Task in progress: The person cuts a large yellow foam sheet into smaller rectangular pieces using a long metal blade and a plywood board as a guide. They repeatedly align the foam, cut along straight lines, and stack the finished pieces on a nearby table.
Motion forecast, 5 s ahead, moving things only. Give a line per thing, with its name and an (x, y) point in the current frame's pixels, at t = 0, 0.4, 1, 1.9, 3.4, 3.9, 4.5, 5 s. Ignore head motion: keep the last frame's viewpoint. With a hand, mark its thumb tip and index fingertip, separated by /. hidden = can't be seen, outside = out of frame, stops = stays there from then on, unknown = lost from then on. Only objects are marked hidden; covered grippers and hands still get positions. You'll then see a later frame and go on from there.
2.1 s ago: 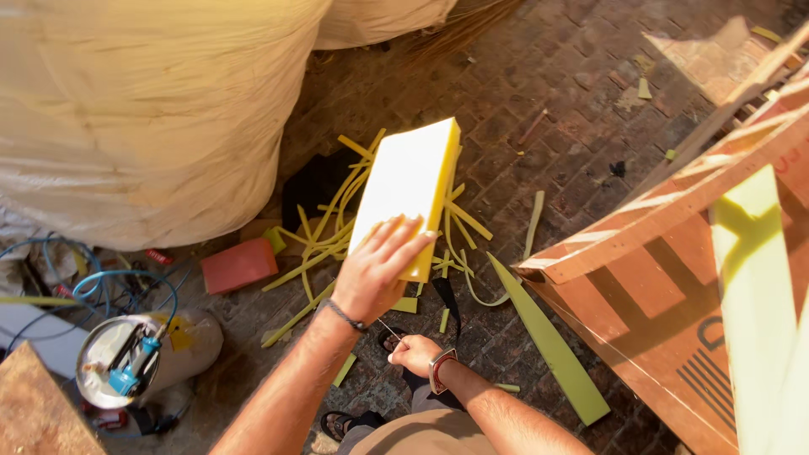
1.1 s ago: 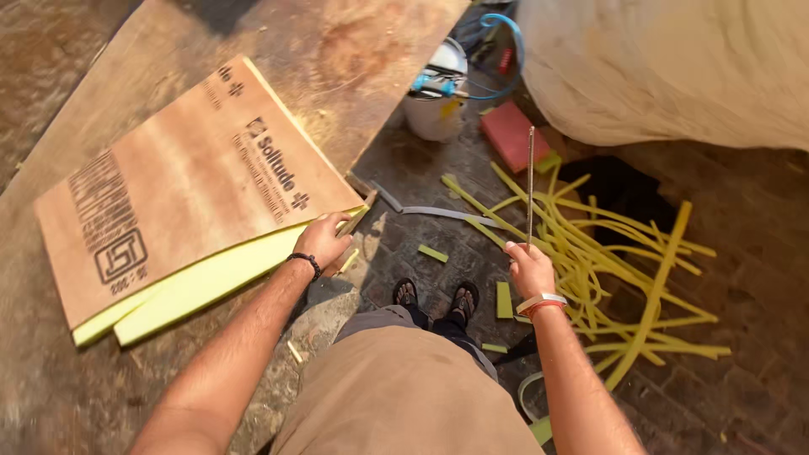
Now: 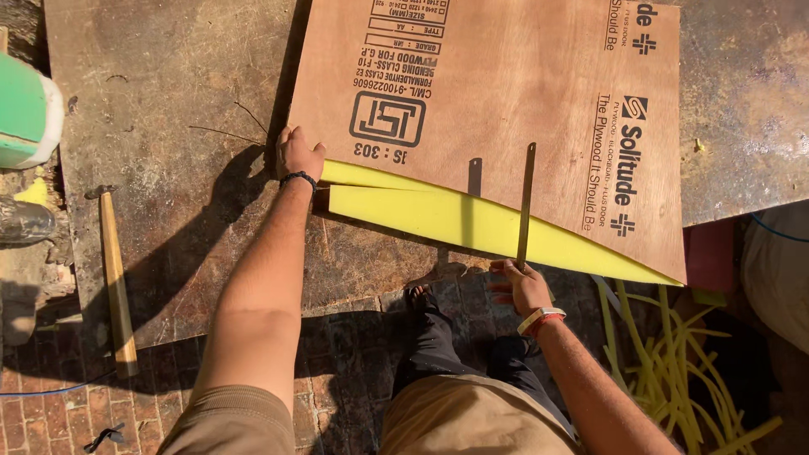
long metal blade: (526, 207) (540, 203) (651, 102) (698, 5) (638, 67) (598, 204) (593, 244) (586, 364)
plywood panel backed with yellow foam: (493, 95) (487, 106) (479, 143) (504, 123) (515, 115) (496, 136) (531, 150) (530, 155)
left hand: (326, 143)/(301, 125) (324, 147)/(299, 134) (467, 308)/(464, 315) (565, 126)/(584, 78) (563, 136)/(579, 81) (558, 143)/(577, 74) (551, 267)/(564, 213) (569, 264)/(582, 203)
right hand: (510, 261)/(495, 264) (514, 250)/(502, 250) (625, 142)/(614, 149) (660, 64)/(683, 41) (624, 104)/(632, 83) (590, 250)/(602, 219) (586, 286)/(597, 255) (578, 429)/(592, 400)

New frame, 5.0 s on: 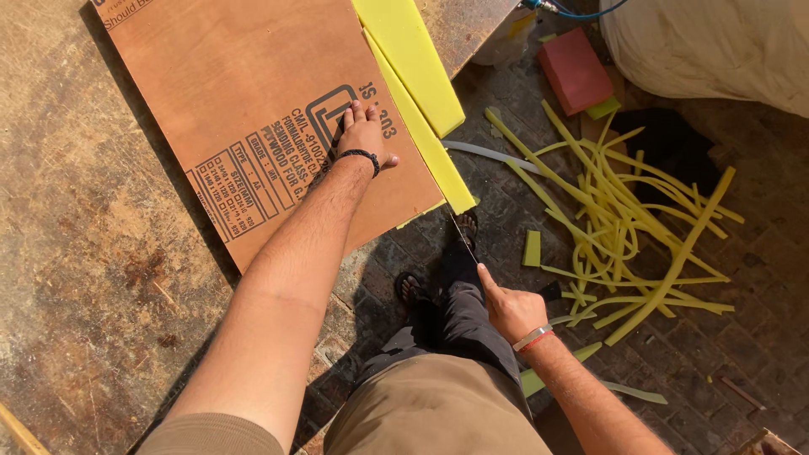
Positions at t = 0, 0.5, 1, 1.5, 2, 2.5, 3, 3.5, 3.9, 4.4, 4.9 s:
long metal blade: (464, 238) (504, 106) (448, 51) (764, 265) (484, 145) (365, 242) (366, 242) (384, 239) (401, 235) (442, 219) (643, 248)
plywood panel backed with yellow foam: (272, 95) (258, 66) (255, 75) (261, 82) (222, 148) (221, 182) stops
long tapered yellow foam offcut: (411, 57) (411, 57) (388, 22) (663, 175) (564, 262) stops
short thin yellow foam sliver: hidden hidden hidden hidden hidden hidden (362, 241) (360, 244) (362, 249) (371, 263) (508, 264)
left hand: (395, 164)/(368, 104) (394, 163)/(368, 103) (379, 162)/(365, 101) (417, 170)/(419, 144) (379, 225)/(386, 218) (330, 265)/(335, 261) (343, 245)/(346, 245) (339, 248)/(346, 256) (339, 256)/(345, 259) (346, 266)/(350, 269) (477, 254)/(479, 259)
right hand: (492, 297)/(482, 266) (479, 171)/(477, 164) (450, 102)/(445, 101) (703, 292)/(708, 285) (514, 226)/(520, 215) (398, 240)/(393, 234) (399, 235)/(396, 230) (429, 235)/(422, 230) (450, 230)/(439, 226) (512, 220)/(506, 213) (642, 321)/(648, 317)

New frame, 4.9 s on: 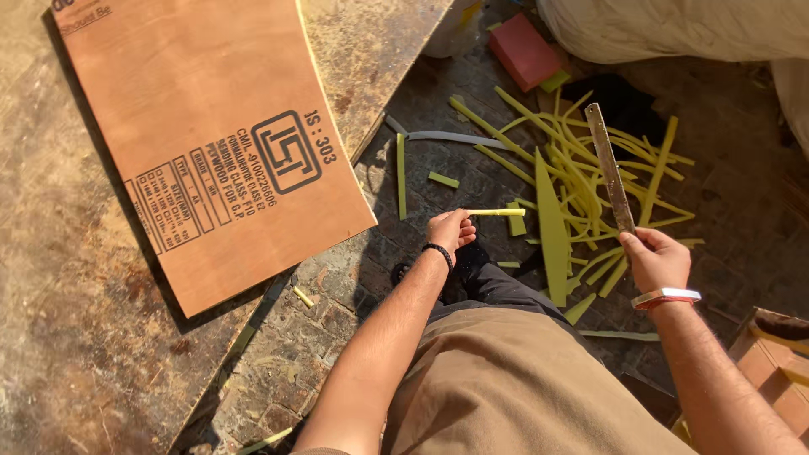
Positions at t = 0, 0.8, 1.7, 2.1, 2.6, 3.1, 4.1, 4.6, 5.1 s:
long metal blade: (611, 171) (759, 326) (469, 145) (330, 142) (322, 115) (527, 101) (506, 167) (499, 154) (485, 164)
plywood panel backed with yellow foam: (209, 126) (209, 126) (203, 102) (170, 93) outside (138, 58) (207, 97) (240, 94) (239, 113)
short thin yellow foam sliver: (496, 212) (430, 199) hidden hidden hidden hidden hidden hidden hidden
left hand: (466, 209)/(468, 215) (472, 209)/(470, 214) (240, 219)/(215, 213) (198, 237)/(190, 251) outside (183, 232)/(181, 181) (429, 99)/(421, 56) (392, 217)/(379, 206) (386, 129)/(364, 93)
right hand: (624, 235)/(628, 231) (678, 290)/(679, 285) (457, 209)/(450, 208) (370, 185)/(372, 187) (343, 171)/(338, 171) (498, 156)/(494, 157) (485, 231)/(496, 244) (486, 215)/(501, 226) (480, 222)/(495, 233)

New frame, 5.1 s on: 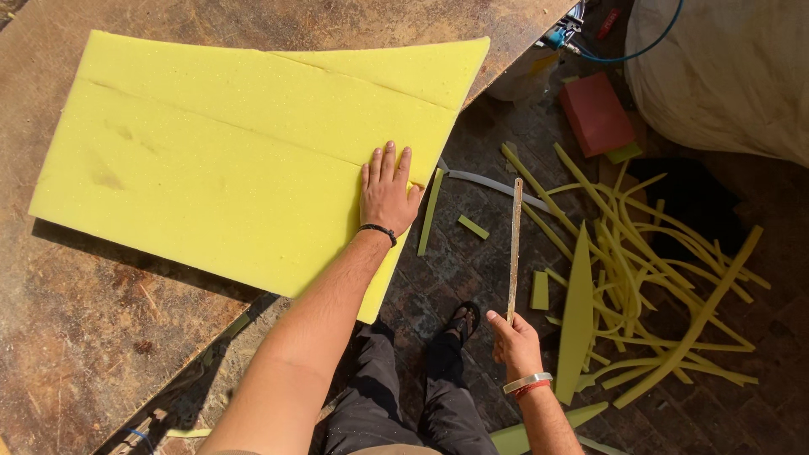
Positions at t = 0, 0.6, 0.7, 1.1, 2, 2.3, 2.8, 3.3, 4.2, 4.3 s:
long metal blade: (514, 250) (493, 183) (499, 158) (475, 125) (453, 106) (431, 163) (420, 174) (396, 262) (417, 218) (418, 212)
plywood panel backed with yellow foam: (253, 158) (243, 192) (241, 189) (244, 195) (240, 197) (244, 198) (246, 179) (243, 169) (251, 173) (250, 173)
left hand: (419, 186)/(404, 145) (423, 151)/(417, 106) (421, 152)/(415, 110) (430, 135)/(432, 99) (433, 137)/(431, 98) (434, 133)/(428, 95) (390, 223)/(385, 172) (388, 226)/(383, 176) (400, 242)/(393, 232) (398, 239)/(391, 234)
right hand: (491, 312)/(504, 330) (497, 242)/(477, 237) (484, 218)/(477, 217) (469, 188)/(457, 196) (441, 194)/(431, 206) (424, 228)/(415, 239) (407, 259)/(397, 269) (390, 304)/(381, 312) (408, 278)/(399, 285) (406, 283)/(397, 289)

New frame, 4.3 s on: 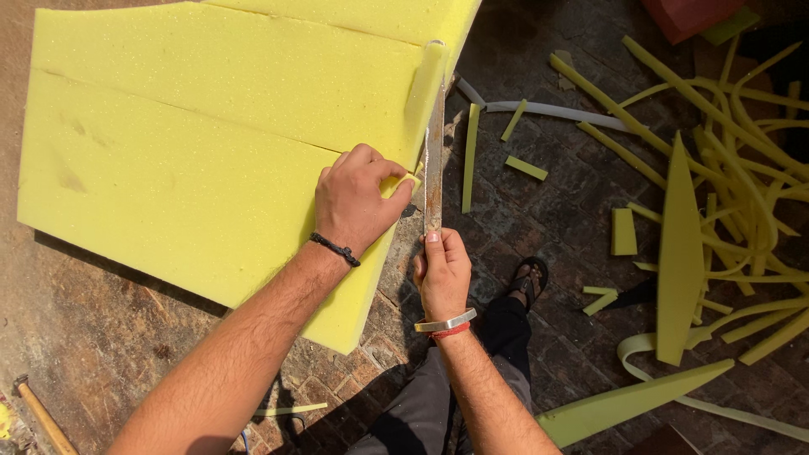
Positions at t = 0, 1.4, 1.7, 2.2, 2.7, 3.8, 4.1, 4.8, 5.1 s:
long metal blade: (435, 145) (398, 243) (397, 185) (382, 306) (375, 292) (463, 104) (418, 77) (218, 51) (179, 138)
plywood panel backed with yellow foam: (234, 139) (228, 143) (228, 143) (228, 143) (228, 143) (246, 133) (254, 119) (286, 62) (286, 62)
long narrow yellow foam strip: (423, 101) (411, 105) (414, 115) (398, 200) (405, 203) hidden hidden hidden hidden
left hand: (406, 183)/(395, 179) (396, 162)/(390, 164) (395, 154)/(388, 156) (415, 125)/(406, 129) (461, 106)/(443, 100) (380, 159)/(354, 98) (380, 163)/(352, 103) (273, 353)/(262, 323) outside
right hand: (433, 242)/(423, 251) (399, 308)/(392, 317) (395, 300)/(389, 309) (382, 370)/(375, 377) (378, 379)/(371, 388) (429, 212)/(438, 192) (417, 182)/(419, 174) (260, 195)/(282, 122) (161, 275)/(137, 306)

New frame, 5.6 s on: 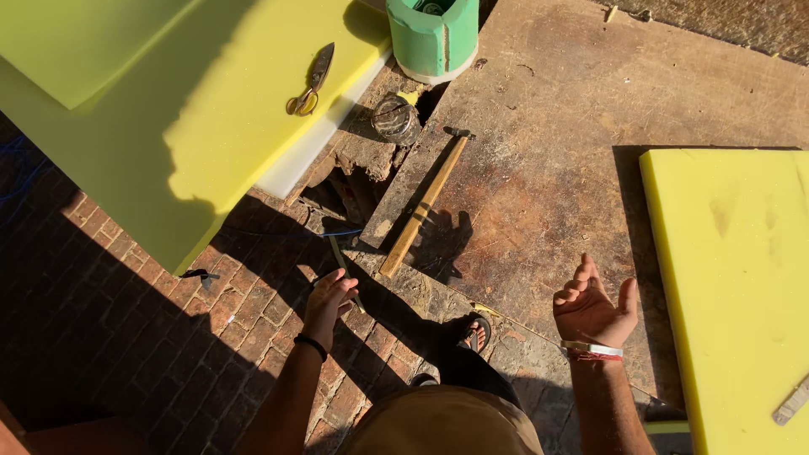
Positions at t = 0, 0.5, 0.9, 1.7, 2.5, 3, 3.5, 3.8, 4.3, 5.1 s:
glue spray gun with metal cup: (396, 121) (396, 121) (411, 131) (569, 323) outside outside outside outside outside outside
left hand: (344, 283)/(342, 271) (393, 186)/(362, 144) (423, 155)/(404, 99) (583, 379)/(606, 234) outside outside outside outside outside outside
right hand: (637, 276)/(588, 255) (575, 208)/(546, 199) (532, 296)/(515, 284) (457, 337)/(519, 356) outside outside outside outside outside outside

